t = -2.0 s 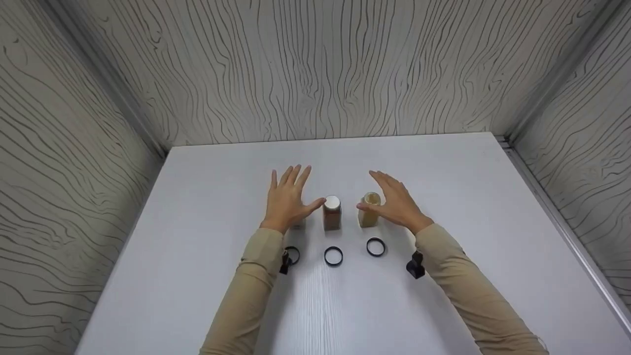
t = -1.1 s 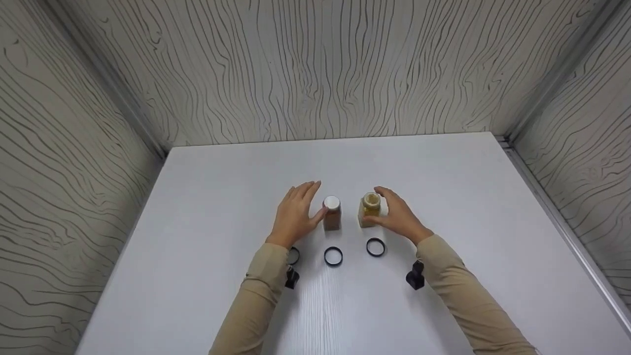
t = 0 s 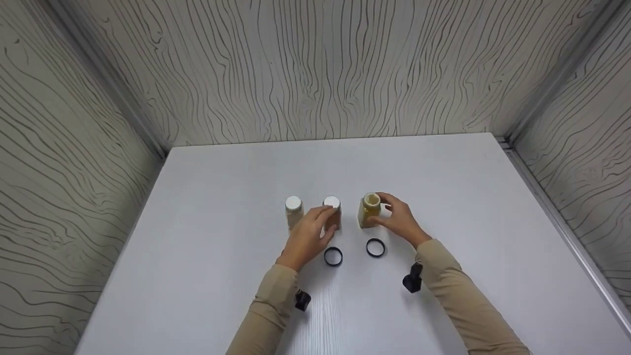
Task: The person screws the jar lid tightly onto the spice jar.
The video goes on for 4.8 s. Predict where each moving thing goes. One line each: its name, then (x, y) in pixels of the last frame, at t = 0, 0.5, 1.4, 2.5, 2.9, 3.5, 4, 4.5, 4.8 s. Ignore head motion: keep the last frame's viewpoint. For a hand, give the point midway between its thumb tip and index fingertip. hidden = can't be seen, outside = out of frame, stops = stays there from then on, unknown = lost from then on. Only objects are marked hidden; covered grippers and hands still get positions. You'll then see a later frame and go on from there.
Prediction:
left hand: (343, 225) (355, 238) (369, 253) (374, 253) (377, 253) (381, 256) stops

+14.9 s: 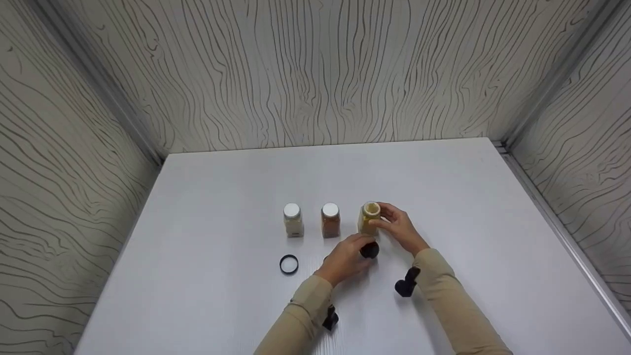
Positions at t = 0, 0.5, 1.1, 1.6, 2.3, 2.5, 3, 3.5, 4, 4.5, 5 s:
black jar lid: (370, 249) (369, 245) (369, 238) (367, 229) (368, 217) (369, 212) stops
left hand: (381, 259) (379, 253) (380, 245) (378, 235) (378, 224) (377, 220) stops

